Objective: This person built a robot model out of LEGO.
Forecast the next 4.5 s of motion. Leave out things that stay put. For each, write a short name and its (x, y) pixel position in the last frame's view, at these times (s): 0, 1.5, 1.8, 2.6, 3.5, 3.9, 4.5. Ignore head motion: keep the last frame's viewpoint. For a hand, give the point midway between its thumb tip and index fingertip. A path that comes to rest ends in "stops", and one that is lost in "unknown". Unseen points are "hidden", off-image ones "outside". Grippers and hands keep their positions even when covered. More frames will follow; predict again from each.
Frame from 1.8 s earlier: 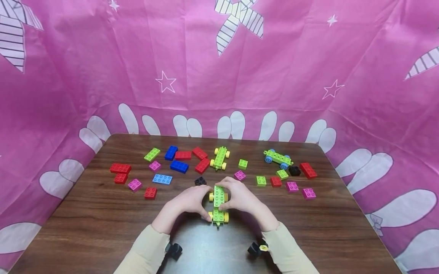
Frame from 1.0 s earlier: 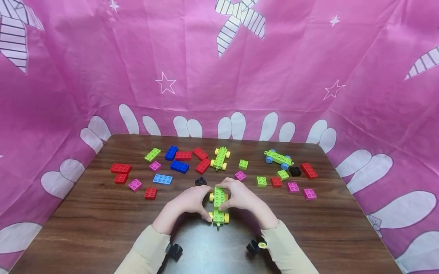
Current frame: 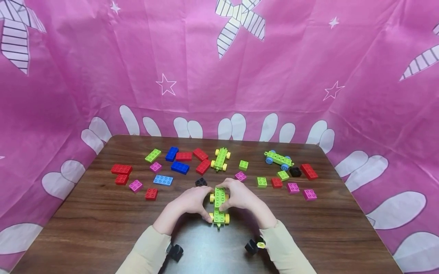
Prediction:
left hand: (217, 208) (217, 207) (214, 204) (184, 183) (165, 191) (161, 195) (161, 198)

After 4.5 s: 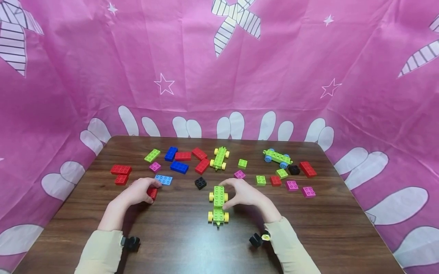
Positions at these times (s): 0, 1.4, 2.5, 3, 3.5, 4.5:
red square brick: (152, 193) (183, 177) (215, 181) (218, 184) stops
left hand: (160, 197) (192, 179) (224, 184) (226, 188) stops

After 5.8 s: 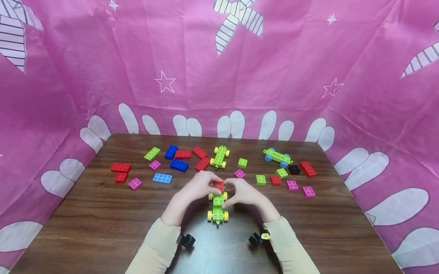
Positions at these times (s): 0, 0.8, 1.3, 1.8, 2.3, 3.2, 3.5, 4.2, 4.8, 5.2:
lime green car base with yellow wheels: (218, 208) (218, 208) (218, 208) (218, 208) (218, 208) (218, 208) (218, 208) (217, 207) (215, 208) (207, 208)
lime green rectangular brick: (218, 198) (218, 198) (218, 198) (218, 198) (218, 198) (218, 198) (218, 198) (217, 198) (216, 198) (208, 198)
red square brick: (219, 186) (219, 186) (219, 187) (219, 187) (219, 187) (218, 187) (219, 186) (218, 186) (217, 186) (208, 185)
left hand: (227, 189) (227, 189) (227, 189) (227, 189) (227, 189) (227, 189) (227, 189) (226, 189) (223, 191) (214, 189)

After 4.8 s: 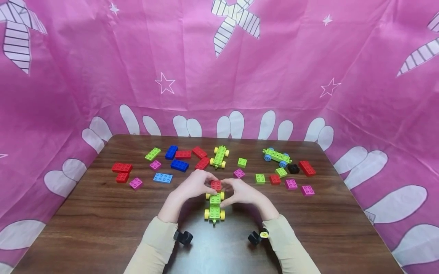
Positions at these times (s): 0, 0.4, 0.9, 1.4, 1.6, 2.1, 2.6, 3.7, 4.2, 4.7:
lime green car base with yellow wheels: (215, 207) (206, 206) (179, 203) (159, 203) (157, 204) stops
lime green rectangular brick: (215, 197) (207, 196) (180, 193) (159, 194) (156, 195) stops
red square brick: (216, 185) (208, 184) (180, 182) (160, 183) stops
left hand: (222, 190) (214, 188) (185, 184) (164, 186) (161, 186) stops
right hand: (222, 196) (222, 192) (223, 191) (223, 191) (223, 191) (225, 186) (231, 165) (226, 156) stops

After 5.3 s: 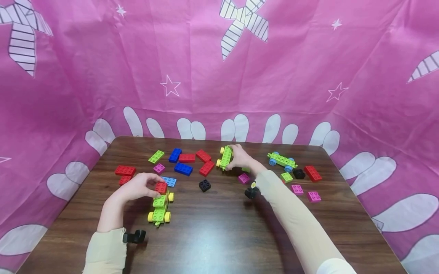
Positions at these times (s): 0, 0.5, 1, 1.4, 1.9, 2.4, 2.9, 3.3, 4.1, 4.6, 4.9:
lime green car base with yellow wheels: (226, 158) (232, 153) (231, 167) (228, 187) (227, 197) (226, 201) (227, 204) stops
left hand: (165, 191) (168, 179) (187, 163) (212, 172) (225, 189) (226, 197) (225, 203) stops
right hand: (231, 158) (237, 153) (236, 167) (233, 188) (231, 199) (230, 203) (231, 206) (231, 207) (231, 208) (233, 201) (237, 193)

